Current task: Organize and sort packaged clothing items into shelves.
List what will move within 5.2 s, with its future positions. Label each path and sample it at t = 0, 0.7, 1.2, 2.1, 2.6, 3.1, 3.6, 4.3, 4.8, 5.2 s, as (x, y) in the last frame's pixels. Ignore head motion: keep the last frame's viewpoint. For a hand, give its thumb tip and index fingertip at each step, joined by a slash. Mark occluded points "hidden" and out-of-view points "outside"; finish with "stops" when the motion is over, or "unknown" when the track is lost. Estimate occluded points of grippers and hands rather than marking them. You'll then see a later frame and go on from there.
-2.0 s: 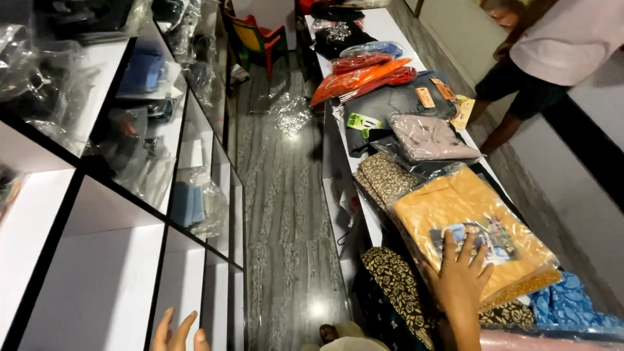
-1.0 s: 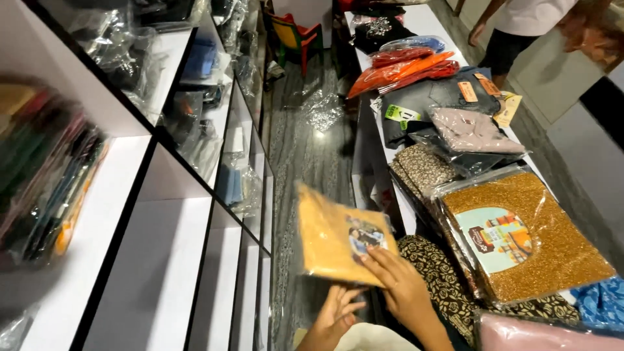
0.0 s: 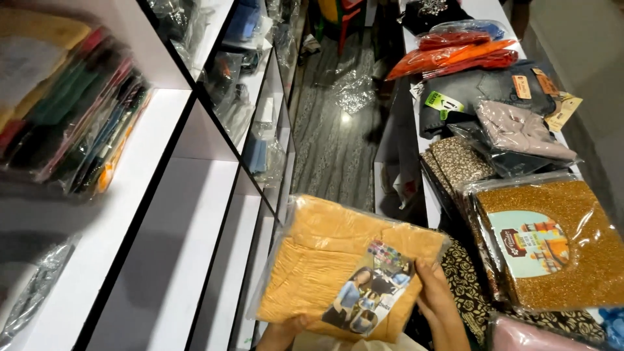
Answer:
yellow blouse in clear packet: (349, 271) (327, 276) (295, 248) (291, 250) (233, 249) (43, 334) outside outside outside outside
left hand: (306, 316)/(306, 288) (262, 286)/(286, 266) (277, 293)/(283, 272) (244, 312)/(253, 291) (214, 344)/(199, 330) outside outside outside (37, 313)/outside (61, 268)/outside
right hand: (421, 258)/(407, 252) (381, 308)/(348, 311) (398, 260)/(389, 241) (366, 257)/(352, 248) (330, 236)/(320, 231) (229, 220)/(212, 216) (147, 195)/(130, 202) (62, 189)/(68, 176) (56, 182)/(51, 158) (67, 181)/(58, 177)

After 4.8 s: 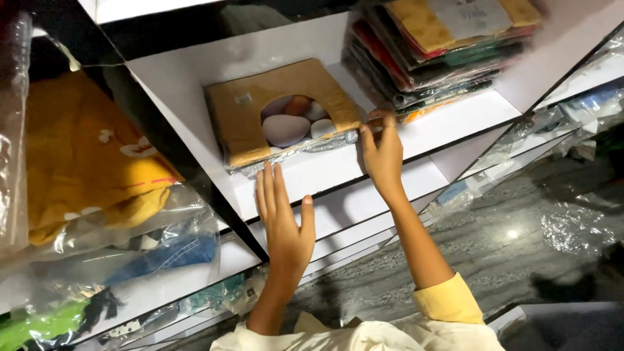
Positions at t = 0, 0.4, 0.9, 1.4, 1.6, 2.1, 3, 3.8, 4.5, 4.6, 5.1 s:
yellow blouse in clear packet: (283, 110) (290, 108) (293, 123) stops
left hand: (303, 200)/(266, 166) (317, 181)/(283, 156) (322, 180)/(293, 161) (323, 179)/(288, 161) (322, 183)/(288, 174) (309, 245)/(304, 237) outside outside (445, 328)/(457, 327) (442, 327)/(455, 327) (423, 332)/(434, 330)
right hand: (361, 128)/(374, 114) (370, 135)/(367, 128) (372, 134)/(365, 135) (372, 140)/(363, 141) (395, 198)/(389, 197) outside outside outside outside outside outside

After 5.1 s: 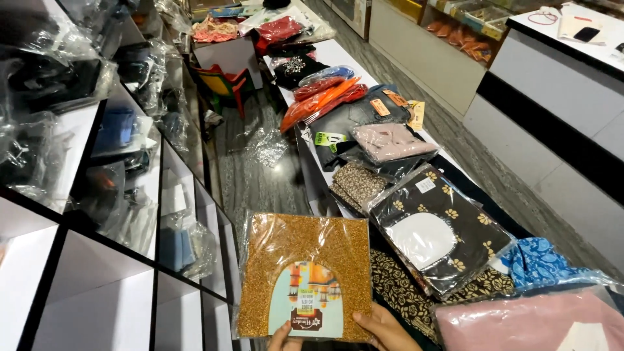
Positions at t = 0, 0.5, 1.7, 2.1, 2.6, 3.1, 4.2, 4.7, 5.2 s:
gold glitter blouse in clear packet: (306, 277) (316, 278) (293, 288) (256, 317) outside outside outside outside hidden
left hand: (281, 320)/(287, 301) (251, 323)/(257, 311) (255, 342)/(245, 319) outside outside outside outside unknown
right hand: (356, 312)/(351, 303) (363, 308)/(363, 295) (360, 295)/(345, 285) (330, 296)/(319, 291) outside/(130, 336) outside outside (286, 279)/(277, 272) (413, 270)/(429, 240)

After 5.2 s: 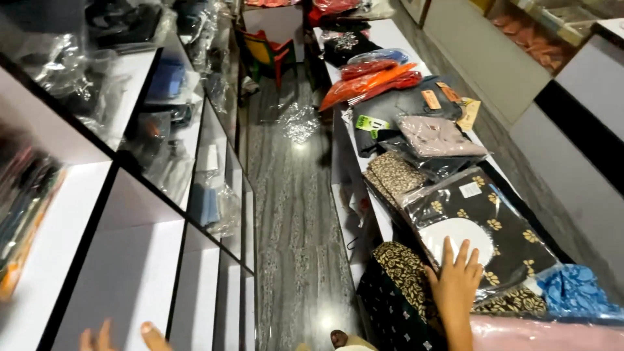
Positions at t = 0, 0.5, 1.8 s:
black blouse with gold flowers in clear packet: (478, 234) (477, 236) (343, 252)
left hand: (162, 315)/(131, 315) (317, 281)/(311, 261) (287, 272)/(301, 263)
right hand: (427, 263)/(450, 237) (438, 273)/(444, 247) (391, 284)/(386, 273)

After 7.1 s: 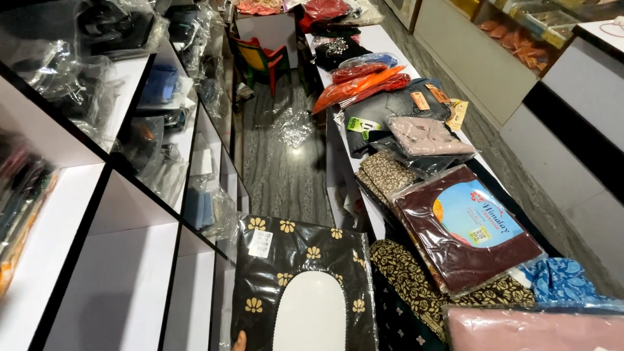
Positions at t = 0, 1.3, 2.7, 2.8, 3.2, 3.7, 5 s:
black blouse with gold flowers in clear packet: hidden (177, 303) outside outside outside outside hidden

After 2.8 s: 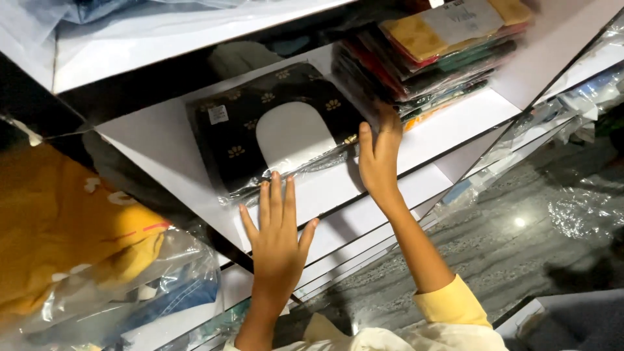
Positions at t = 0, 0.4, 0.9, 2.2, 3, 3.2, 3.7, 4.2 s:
left hand: (317, 219)/(287, 179) (318, 212)/(289, 174) (325, 212)/(289, 170) outside/(549, 328) outside/(506, 343) outside/(497, 341) outside/(489, 339) outside
right hand: (364, 124)/(378, 103) (346, 135)/(353, 125) (386, 194)/(380, 184) unknown

